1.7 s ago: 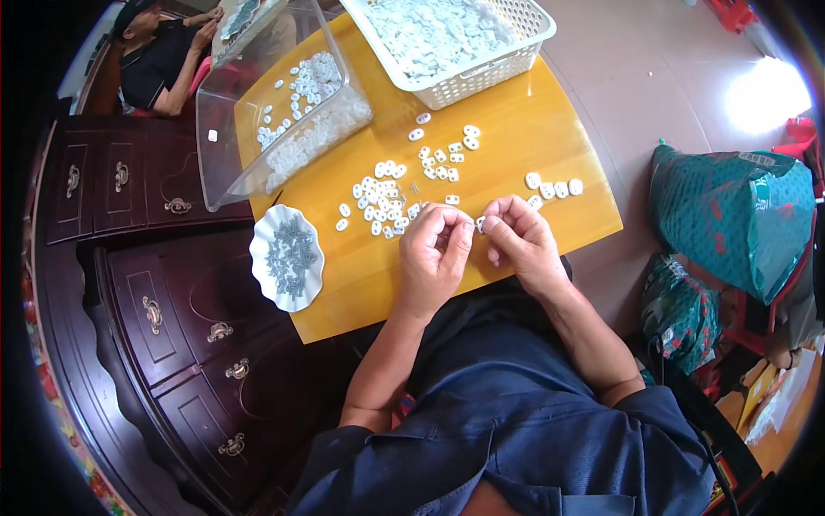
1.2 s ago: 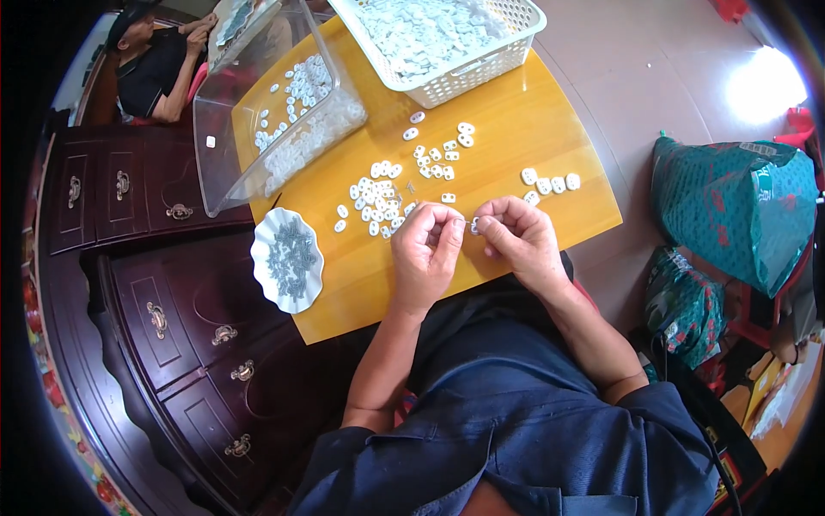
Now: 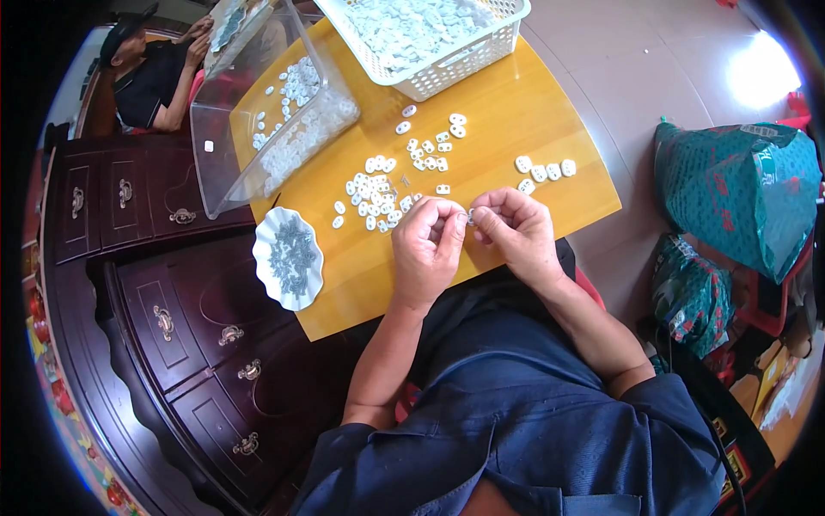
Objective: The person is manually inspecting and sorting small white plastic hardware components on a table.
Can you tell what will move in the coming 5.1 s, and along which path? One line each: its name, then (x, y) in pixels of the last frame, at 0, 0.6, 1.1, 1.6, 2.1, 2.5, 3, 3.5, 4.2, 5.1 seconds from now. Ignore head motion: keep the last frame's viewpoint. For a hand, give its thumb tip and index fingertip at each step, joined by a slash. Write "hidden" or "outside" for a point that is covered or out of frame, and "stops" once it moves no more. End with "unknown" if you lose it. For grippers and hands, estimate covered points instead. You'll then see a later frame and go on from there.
white oval plastic base: (472, 215) (475, 210) (474, 210) (477, 207) (475, 207) (473, 208) (480, 201) (507, 182) (481, 203) (470, 212)
white two-hole plastic cover: (402, 126) (402, 126) (405, 128) (422, 156) (447, 200) (456, 207) (458, 206) (519, 253) (456, 209) (464, 210)
left hand: (463, 212)/(460, 219) (403, 166)/(401, 158) (404, 133)/(397, 129) (419, 155)/(416, 153) (439, 201)/(442, 187) (450, 206)/(453, 192) (455, 204)/(457, 194) (515, 251)/(520, 241) (454, 215)/(452, 195) (458, 218)/(465, 195)
right hand: (476, 210)/(473, 210) (482, 206)/(478, 203) (481, 207)/(477, 204) (484, 205)/(479, 202) (483, 204)/(478, 200) (480, 206)/(476, 201) (488, 200)/(483, 194) (516, 182)/(509, 173) (489, 202)/(485, 194) (477, 211)/(475, 204)

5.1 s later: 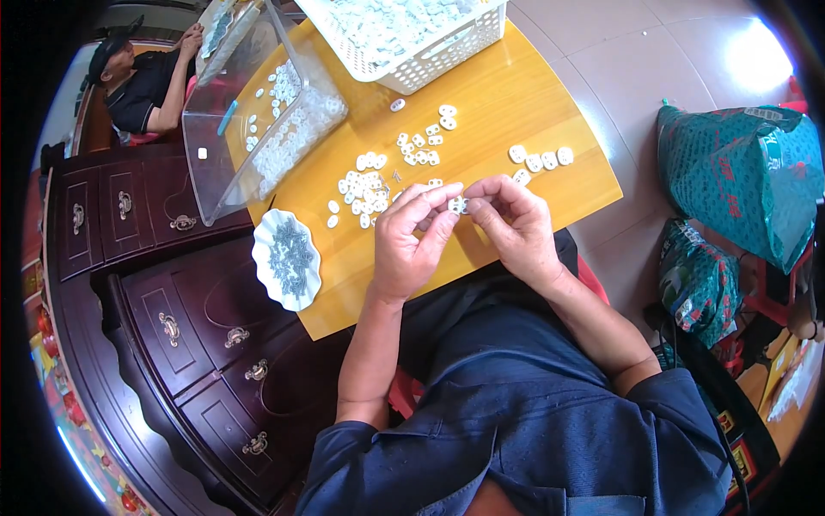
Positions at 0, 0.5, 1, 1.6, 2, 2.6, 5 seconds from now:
white oval plastic base: (464, 206) (464, 206) (468, 210) (469, 208) (470, 207) (469, 205) (543, 149)
left hand: (452, 213)/(457, 189) (453, 212)/(461, 189) (459, 210)/(469, 190) (476, 213)/(472, 183) (473, 212)/(473, 187) (477, 210)/(474, 186) (422, 172)/(417, 170)
right hand: (471, 205)/(469, 198) (471, 206)/(468, 197) (472, 199)/(466, 201) (480, 193)/(470, 198) (481, 194)/(470, 206) (482, 194)/(471, 208) (453, 182)/(463, 180)

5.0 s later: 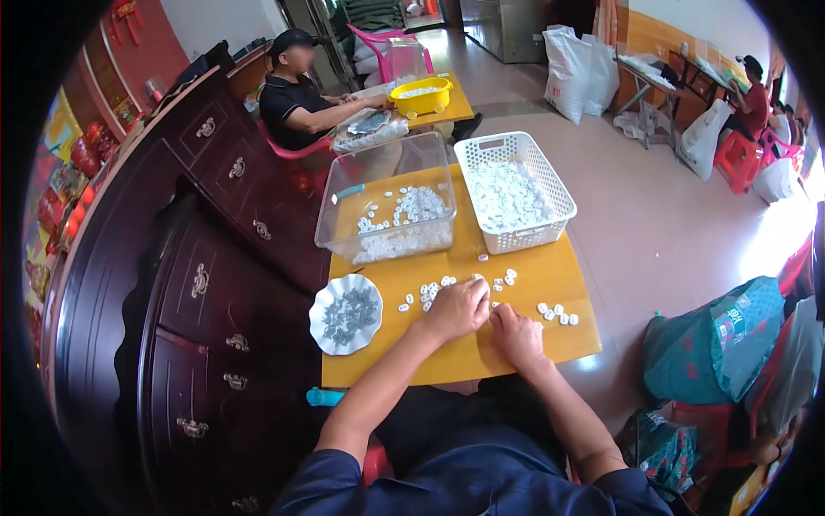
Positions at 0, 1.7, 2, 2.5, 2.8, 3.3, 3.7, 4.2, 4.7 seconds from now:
white oval plastic base: hidden (487, 394) (486, 396) (489, 374) (486, 379) (486, 380) (485, 381) (486, 381) (489, 375)
left hand: (483, 301)/(482, 298) (480, 388)/(485, 376) (476, 386)/(479, 384) (472, 375)/(474, 375) (475, 377)/(475, 376) (474, 376)/(475, 375) (475, 378)/(476, 377) (476, 377)/(477, 375) (462, 365)/(466, 359)
right hand: (495, 318)/(501, 320) (489, 386)/(489, 390) (488, 387)/(486, 389) (493, 376)/(488, 365) (492, 379)/(491, 369) (491, 379)/(491, 369) (489, 381)/(491, 371) (488, 380)/(496, 372) (492, 375)/(500, 367)

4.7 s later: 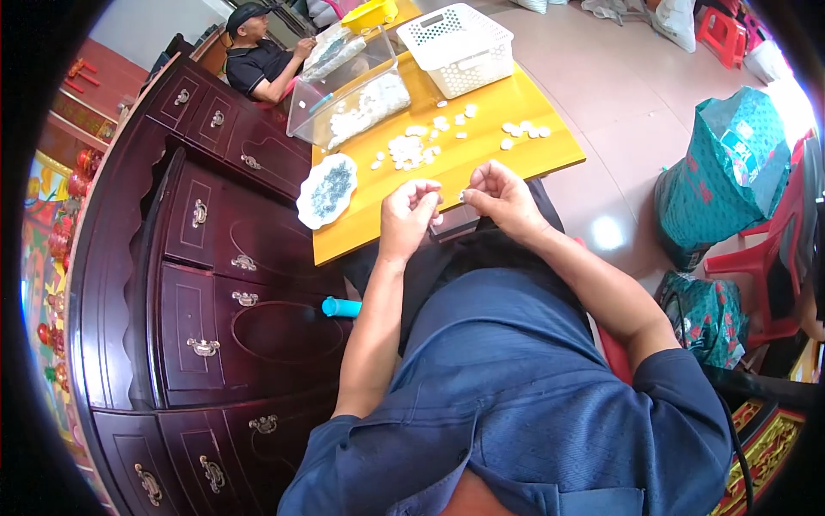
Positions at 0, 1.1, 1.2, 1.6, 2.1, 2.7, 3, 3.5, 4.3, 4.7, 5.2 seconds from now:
white oval plastic base: (463, 196) (468, 195) (468, 198) (469, 194) (466, 197) (468, 197) (464, 201) (461, 209) (460, 212) stops
white two-hole plastic cover: hidden hidden hidden (427, 202) (433, 210) (439, 211) (442, 207) (446, 209) (450, 211) (451, 213) (454, 217)
left hand: (434, 194)/(437, 188) (387, 186)/(387, 192) (395, 189)/(397, 194) (425, 202)/(426, 195) (432, 210)/(434, 209) (442, 214)/(443, 205) (446, 214)/(445, 196) (446, 216)/(445, 200) (451, 218)/(451, 203) (454, 219)/(453, 204) (455, 222)/(455, 209)
right hand: (465, 195)/(472, 186) (469, 195)/(474, 185) (470, 196)/(475, 186) (470, 193)/(475, 185) (469, 195)/(474, 185) (471, 195)/(475, 186) (469, 198)/(472, 188) (464, 207)/(466, 197) (463, 209)/(464, 198) (461, 209)/(462, 201) (460, 214)/(462, 206)

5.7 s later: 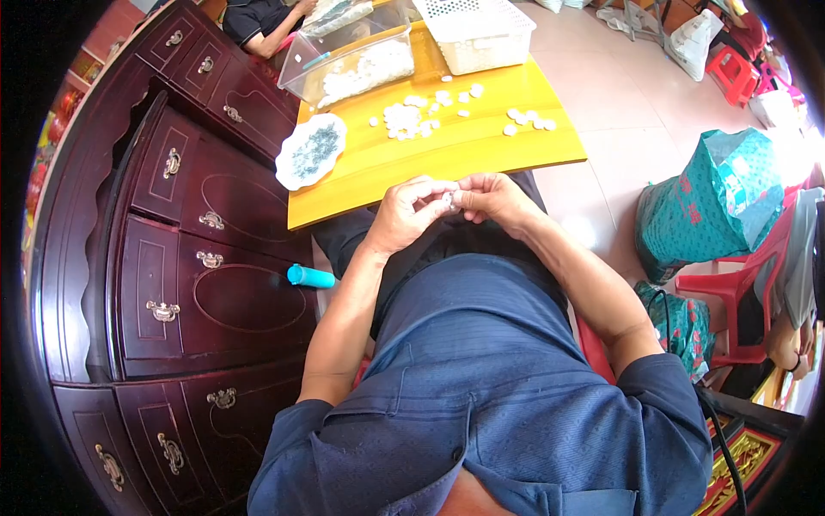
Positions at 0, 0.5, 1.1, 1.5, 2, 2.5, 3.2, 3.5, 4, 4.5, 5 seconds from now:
white oval plastic base: (452, 197) (449, 194) (447, 195) (445, 193) (445, 194) (452, 188) (525, 146) (529, 141) stops
left hand: (451, 203)/(454, 190) (458, 208)/(454, 182) (454, 203)/(451, 183) (452, 202)/(448, 183) (451, 198)/(448, 186) (461, 196)/(456, 180) (429, 130)/(431, 124) (433, 133)/(436, 127) (438, 146)/(438, 139) (441, 158)/(440, 149) (445, 189)/(444, 177)
right hand: (453, 198)/(453, 201) (454, 190)/(449, 193) (456, 188)/(452, 191) (455, 188)/(452, 191) (454, 192)/(452, 197) (458, 185)/(458, 193) (529, 141)/(536, 144) (533, 133)/(539, 134) (443, 133)/(446, 127) (451, 139)/(455, 138) (464, 136)/(468, 152)

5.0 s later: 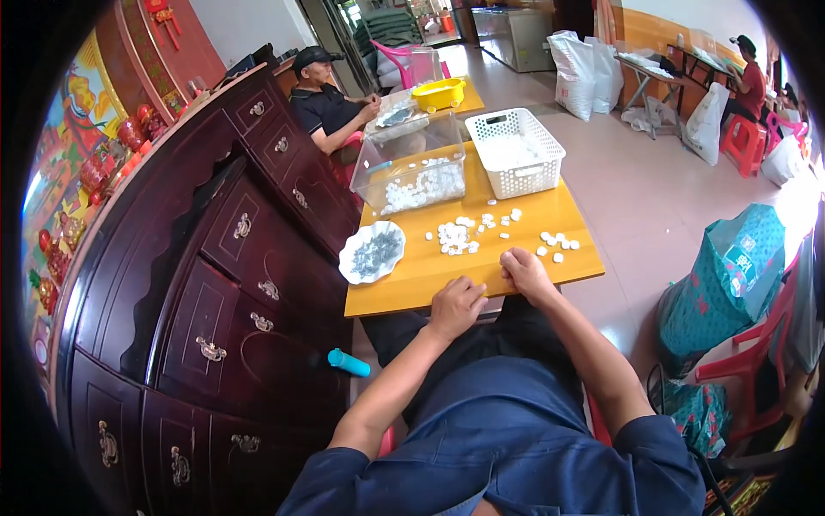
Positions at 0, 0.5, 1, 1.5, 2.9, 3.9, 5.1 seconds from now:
white oval plastic base: hidden (492, 274) (483, 284) (480, 285) stops
left hand: (484, 299)/(484, 289) (481, 294)/(481, 291) (478, 288)/(477, 288) (477, 289)/(475, 288) (472, 284)/(473, 289) stops
right hand: (503, 255)/(505, 269) (493, 268)/(491, 274) (484, 280)/(483, 290) (482, 281)/(482, 294) (482, 284)/(477, 282) stops

